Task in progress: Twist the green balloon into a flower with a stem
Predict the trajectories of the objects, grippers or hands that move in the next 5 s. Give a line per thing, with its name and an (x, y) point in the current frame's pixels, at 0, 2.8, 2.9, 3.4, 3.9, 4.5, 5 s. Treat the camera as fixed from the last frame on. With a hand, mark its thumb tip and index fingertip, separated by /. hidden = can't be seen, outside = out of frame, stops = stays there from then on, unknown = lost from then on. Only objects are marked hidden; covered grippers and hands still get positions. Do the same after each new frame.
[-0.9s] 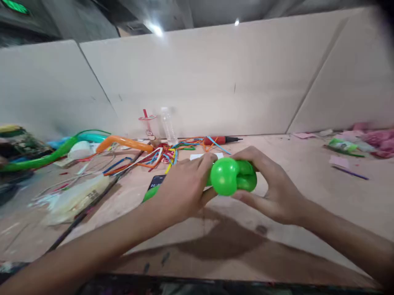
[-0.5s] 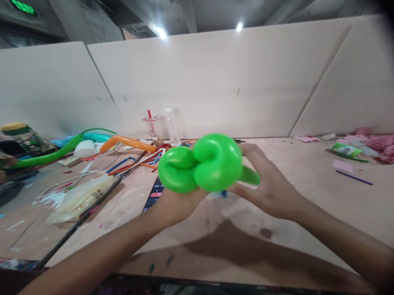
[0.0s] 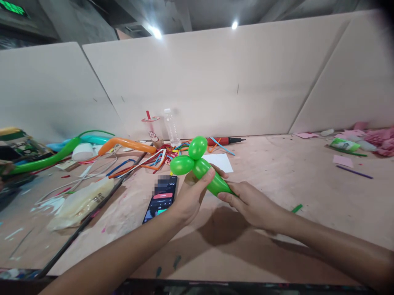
green twisted balloon: (203, 168) hidden (157, 180) (214, 195) (218, 186) (218, 194) (220, 200)

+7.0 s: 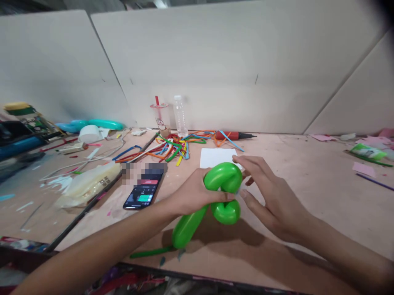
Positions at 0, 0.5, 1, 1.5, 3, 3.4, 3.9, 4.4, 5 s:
green twisted balloon: (219, 187) (221, 207) (228, 208) (236, 202) (229, 186) (236, 178) (230, 169) (234, 177) (235, 183)
left hand: (236, 198)/(230, 190) (232, 224)/(232, 210) (220, 207)/(225, 205) (225, 195)/(226, 191) (230, 186)/(228, 167) (225, 190)/(228, 155) (225, 179)/(225, 163) (230, 192)/(231, 176) (224, 194)/(231, 180)
right hand: (241, 189)/(228, 165) (236, 200)/(225, 190) (234, 210)/(235, 211) (231, 196)/(233, 204) (244, 202)/(237, 180) (251, 200)/(248, 181) (243, 200)/(231, 190) (235, 196)/(238, 155) (246, 189)/(235, 163)

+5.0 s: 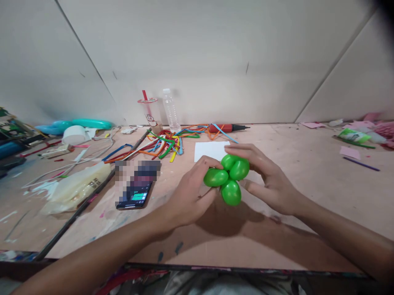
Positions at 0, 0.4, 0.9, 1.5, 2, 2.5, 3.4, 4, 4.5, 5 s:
green twisted balloon: (228, 175) (223, 172) (225, 175) (226, 180) (220, 185) (220, 186) (215, 183) (210, 173) (197, 165) (193, 160)
left hand: (218, 187)/(224, 173) (230, 193)/(220, 177) (227, 196)/(224, 184) (211, 189)/(222, 184) (231, 211)/(230, 172) (230, 199)/(217, 182) (227, 192)/(212, 178) (212, 173)/(203, 160) (224, 174)/(234, 155) (223, 173)/(223, 175)
right hand: (240, 181)/(227, 156) (232, 179)/(230, 165) (231, 187)/(236, 178) (243, 171)/(233, 154) (242, 190)/(228, 176) (232, 195)/(240, 196) (228, 189)/(230, 190) (228, 183)/(229, 175) (237, 183)/(232, 175) (231, 180)/(233, 178)

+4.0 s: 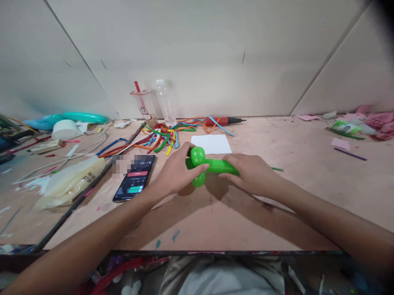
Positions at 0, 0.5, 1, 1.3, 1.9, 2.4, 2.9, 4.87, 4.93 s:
green twisted balloon: (206, 166) (192, 158) (189, 153) (186, 154) (190, 150) (206, 157) (213, 169) (283, 134) (280, 138)
left hand: (207, 165)/(198, 153) (219, 166)/(229, 148) (219, 165)/(218, 167) (219, 166)/(216, 167) (220, 168)/(223, 157) (205, 180)/(207, 141) (219, 178)/(209, 162) (214, 179)/(218, 162) (221, 188)/(222, 163)
right hand: (223, 175)/(225, 167) (232, 174)/(227, 167) (226, 171)/(228, 170) (226, 170)/(229, 170) (224, 170)/(227, 162) (231, 162)/(229, 153) (219, 182)/(218, 169) unknown

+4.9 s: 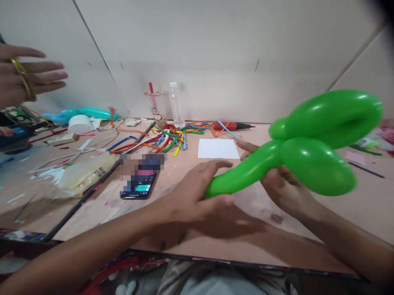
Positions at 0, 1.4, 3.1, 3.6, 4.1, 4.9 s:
green twisted balloon: (299, 147) (225, 188) (212, 177) (208, 178) (209, 181) (207, 150)
left hand: (232, 194)/(234, 169) (234, 200)/(235, 182) (220, 175)/(213, 168) (213, 179)/(207, 172) (210, 182)/(205, 179) (205, 164)/(206, 144)

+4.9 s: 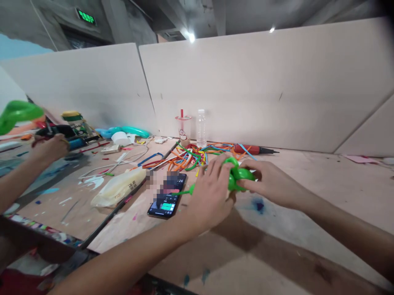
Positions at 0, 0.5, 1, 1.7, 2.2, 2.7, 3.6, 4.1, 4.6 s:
green twisted balloon: (235, 175) (231, 171) (232, 171) (227, 178) (231, 168) (240, 178) (238, 180) (231, 170) (232, 170)
left hand: (233, 189)/(235, 169) (227, 161)/(226, 155) (235, 175)/(221, 161) (231, 172)/(221, 161) (237, 178)/(221, 153) (245, 190)/(237, 158) (248, 195)/(230, 159) (232, 171)/(221, 162) (231, 172)/(220, 161)
right hand: (240, 180)/(238, 177) (250, 181)/(235, 173) (243, 180)/(244, 168) (239, 179)/(236, 165) (241, 178)/(244, 148) (246, 174)/(244, 164) (245, 179)/(238, 156) (233, 190)/(238, 194) (231, 186)/(240, 198)

